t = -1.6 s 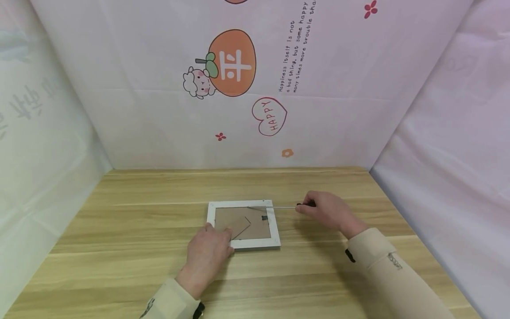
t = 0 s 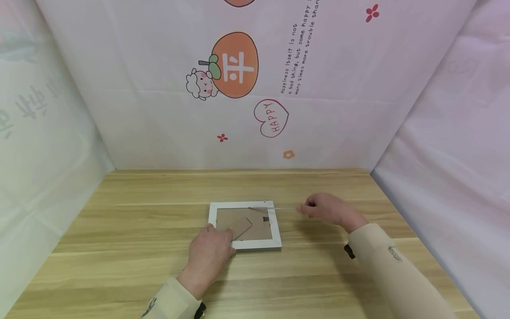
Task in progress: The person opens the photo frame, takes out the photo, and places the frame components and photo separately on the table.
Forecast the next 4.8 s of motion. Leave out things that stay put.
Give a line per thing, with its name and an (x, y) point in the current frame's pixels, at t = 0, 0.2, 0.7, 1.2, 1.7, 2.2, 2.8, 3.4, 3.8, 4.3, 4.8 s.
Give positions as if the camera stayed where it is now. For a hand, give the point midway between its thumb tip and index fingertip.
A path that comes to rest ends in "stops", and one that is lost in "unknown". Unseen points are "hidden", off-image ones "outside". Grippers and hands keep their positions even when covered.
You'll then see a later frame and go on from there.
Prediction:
black and yellow screwdriver: (292, 208) (297, 212) (303, 211) (309, 203) (314, 204) (315, 207) (314, 211) (315, 213) (315, 214) (313, 212) (319, 214)
right hand: (309, 212) (309, 217) (314, 217) (318, 209) (325, 209) (327, 213) (327, 220) (328, 223) (328, 223) (323, 216) (295, 222)

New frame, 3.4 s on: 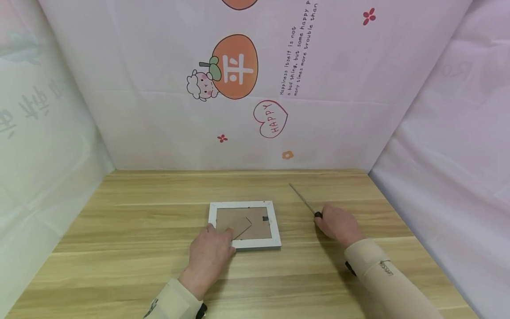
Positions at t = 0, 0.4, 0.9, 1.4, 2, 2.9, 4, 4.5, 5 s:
left hand: (236, 244) (236, 244) (236, 245) (237, 246) (242, 246) (244, 243) (245, 243) (253, 251) (245, 238)
right hand: (327, 222) (326, 222) (322, 216) (294, 221) (284, 235) (282, 233) (286, 225) (286, 219) (293, 214)

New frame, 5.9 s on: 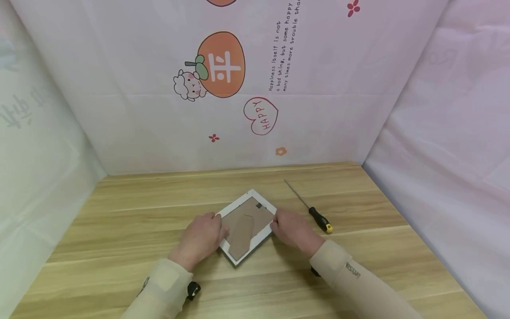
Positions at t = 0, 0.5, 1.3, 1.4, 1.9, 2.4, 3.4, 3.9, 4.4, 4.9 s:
plant photo with brown backing board: (245, 225) (248, 227) (250, 227) (250, 227) (252, 225) (252, 225) (253, 224) (251, 220) (243, 210) (237, 206)
left hand: (228, 227) (230, 236) (235, 251) (237, 252) (242, 253) (241, 249) (246, 251) (247, 251) (252, 227) (249, 224)
right hand: (280, 226) (281, 219) (278, 211) (278, 208) (278, 208) (279, 226) (275, 225) (274, 215) (267, 213) (257, 213)

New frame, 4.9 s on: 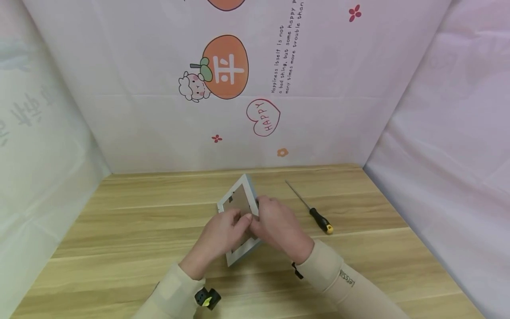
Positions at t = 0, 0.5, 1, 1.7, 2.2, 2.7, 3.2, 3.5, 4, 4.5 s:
white photo frame: (241, 217) (238, 217) (239, 217) (232, 197) (237, 207) (252, 225) (252, 218) (250, 226) (250, 222) (251, 220)
plant photo with brown backing board: (239, 205) (236, 202) (235, 200) hidden hidden (250, 221) (250, 215) (249, 225) (249, 221) (250, 220)
left hand: (251, 223) (252, 217) (250, 206) (241, 209) (241, 211) (241, 216) (243, 226) (239, 226) (240, 220) (238, 218)
right hand: (258, 212) (255, 216) (252, 215) (241, 211) (236, 214) (235, 224) (237, 231) (266, 206) (281, 221) (278, 223)

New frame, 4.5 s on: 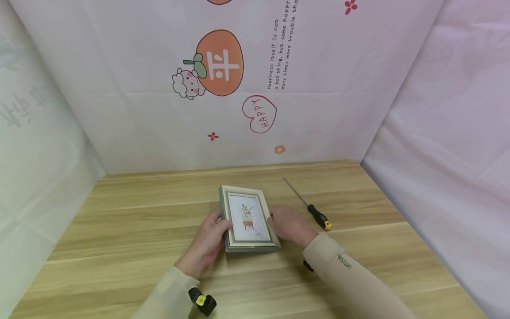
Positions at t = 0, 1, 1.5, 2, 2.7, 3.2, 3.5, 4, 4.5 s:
left hand: (235, 217) (232, 222) (231, 224) (231, 225) (232, 226) (233, 227) (233, 226) (232, 221) (229, 219)

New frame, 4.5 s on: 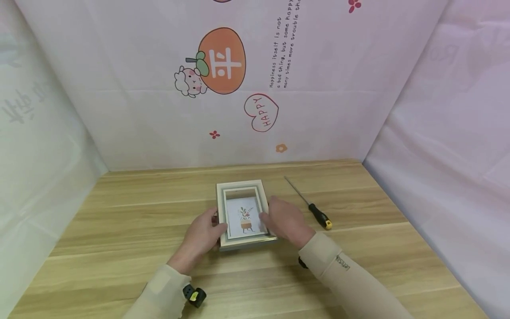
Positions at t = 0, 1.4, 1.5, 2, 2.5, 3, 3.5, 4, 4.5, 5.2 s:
white photo frame: (244, 214) (227, 211) (227, 211) (221, 211) (209, 210) (194, 209) (188, 208) (185, 206) stops
left hand: (230, 217) (210, 214) (209, 214) (204, 215) (191, 214) (176, 214) (171, 213) (168, 212) (166, 210) (165, 206)
right hand: (272, 212) (256, 205) (255, 205) (249, 205) (249, 204) (256, 208) (259, 209) (260, 212) (262, 214) (264, 215)

